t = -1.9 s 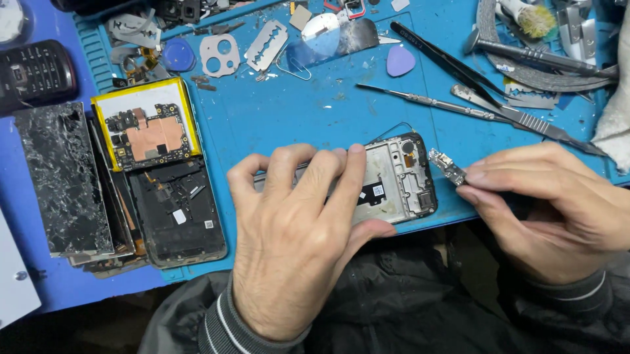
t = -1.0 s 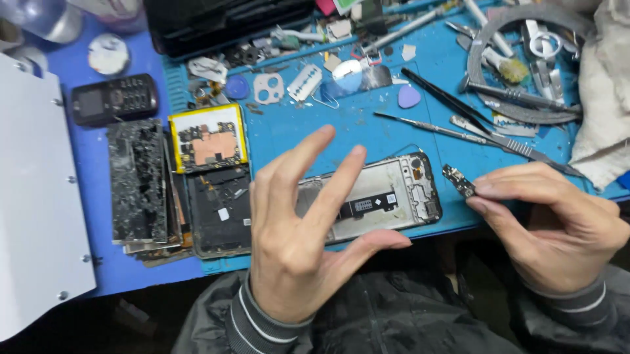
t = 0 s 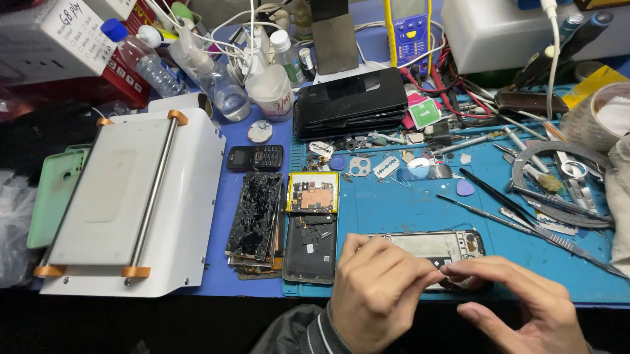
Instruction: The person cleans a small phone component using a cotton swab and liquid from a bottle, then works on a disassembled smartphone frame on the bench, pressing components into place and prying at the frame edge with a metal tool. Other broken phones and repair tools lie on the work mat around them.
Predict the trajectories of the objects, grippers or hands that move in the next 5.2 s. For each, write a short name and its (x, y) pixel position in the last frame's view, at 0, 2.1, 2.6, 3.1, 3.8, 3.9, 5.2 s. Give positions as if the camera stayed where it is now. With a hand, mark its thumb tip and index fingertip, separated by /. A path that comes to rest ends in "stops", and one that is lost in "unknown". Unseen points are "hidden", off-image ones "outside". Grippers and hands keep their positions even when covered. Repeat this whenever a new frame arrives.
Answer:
small black circuit board: (444, 269) (417, 240) (423, 240) (490, 242) hidden hidden (488, 233)
dirty white cloth: (621, 206) hidden hidden (580, 226) (539, 238) (542, 236) (531, 209)
left hand: (439, 275)/(431, 276) (396, 231)/(397, 242) (403, 235)/(400, 247) (471, 238)/(467, 243) (492, 222)/(485, 220) (493, 219)/(488, 218) (471, 220)/(463, 224)

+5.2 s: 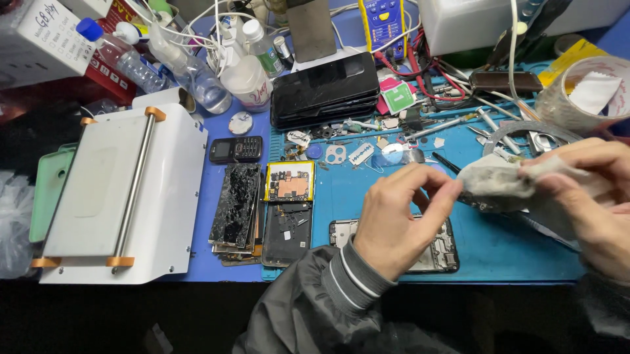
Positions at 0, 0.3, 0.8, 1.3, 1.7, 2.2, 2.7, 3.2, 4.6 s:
small black circuit board: (472, 201) (465, 199) (454, 198) (442, 196) (416, 190) (421, 204) (426, 208) (444, 224) (482, 262)
dirty white cloth: (517, 184) (491, 181) (491, 180) (549, 154) (590, 137) (534, 180) stops
left hand: (457, 189)/(450, 195) (471, 196)/(465, 197) (479, 201)/(474, 203) (428, 192)/(423, 196) (398, 189)/(394, 197) (400, 198)/(401, 206) (409, 207)/(406, 205) (445, 231)/(439, 232) (421, 289)/(402, 212)
right hand: (546, 182)/(557, 162) (503, 215)/(498, 192) (503, 218)/(504, 197) unknown

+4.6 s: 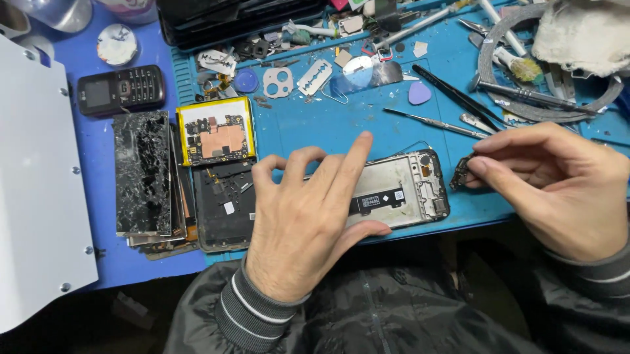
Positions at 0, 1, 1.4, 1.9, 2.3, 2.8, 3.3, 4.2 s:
small black circuit board: (461, 173) (450, 214) (450, 210) (484, 183) (464, 185) (443, 176) (434, 179) (433, 180)
left hand: (390, 225)/(364, 133) (456, 230)/(449, 177) (457, 216)/(446, 178) (450, 227)/(429, 155) (441, 221)/(428, 162) (435, 221)/(425, 164) stops
right hand: (480, 170)/(490, 146) (472, 211)/(479, 190) (469, 237)/(468, 211) (499, 211)/(501, 186) (477, 217)/(471, 185) (458, 188)/(461, 181) (448, 199)/(447, 188) (444, 195)/(451, 192)

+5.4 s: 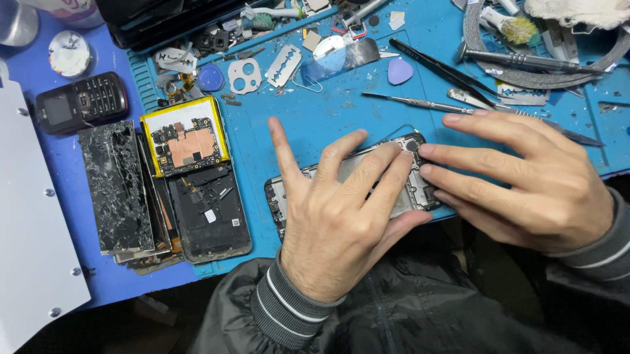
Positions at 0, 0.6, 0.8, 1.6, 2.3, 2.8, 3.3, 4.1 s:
small black circuit board: (421, 165) (426, 167) (426, 167) (417, 150) (418, 153) (418, 155) (419, 154) (414, 158)
left hand: (431, 213)/(413, 150) (429, 217)/(412, 154) (429, 218)/(415, 155) (415, 213)/(407, 158) (427, 202)/(415, 154) (425, 209)/(421, 150) (417, 223)/(416, 166) (419, 217)/(408, 168)
right hand: (450, 195)/(433, 174) (449, 174)/(434, 164) (454, 175)/(436, 165) (464, 179)/(428, 164) (470, 180)/(434, 163) (464, 182)/(431, 168) (463, 186)/(424, 158) (464, 181)/(426, 161)

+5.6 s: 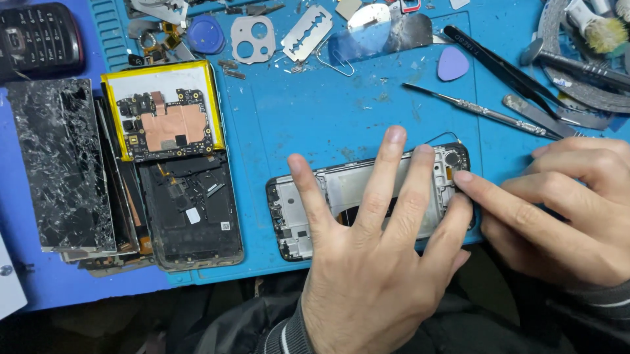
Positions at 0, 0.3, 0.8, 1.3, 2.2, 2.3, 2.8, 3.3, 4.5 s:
right hand: (489, 199)/(461, 181) (474, 221)/(451, 192) (477, 210)/(465, 184) (472, 208)/(452, 185) (485, 223)/(454, 200) (487, 223)/(455, 198) (490, 205)/(458, 186) (491, 210)/(462, 184) (498, 201)/(464, 177)

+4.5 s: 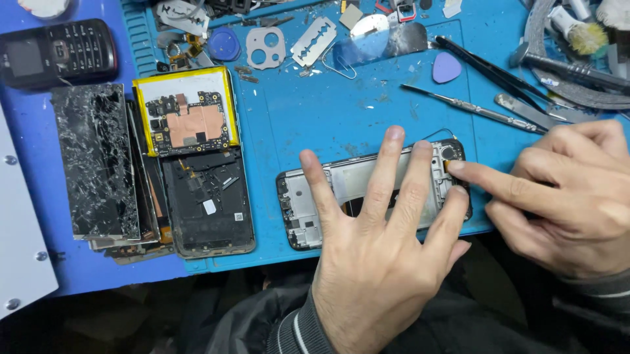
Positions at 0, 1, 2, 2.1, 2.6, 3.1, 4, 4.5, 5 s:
left hand: (460, 241)/(456, 183) (459, 256)/(463, 187) (438, 226)/(399, 153) (448, 225)/(408, 150) (478, 235)/(427, 135) (468, 235)/(441, 142) (472, 282)/(452, 183) (454, 245)/(430, 182) (451, 239)/(425, 184)
right hand: (491, 191)/(456, 168) (489, 195)/(453, 168) (477, 195)/(450, 169) (476, 195)/(450, 170) (474, 203)/(454, 173) (476, 202)/(454, 176) (494, 204)/(452, 167) (476, 162)/(459, 153) (475, 170)/(457, 157)

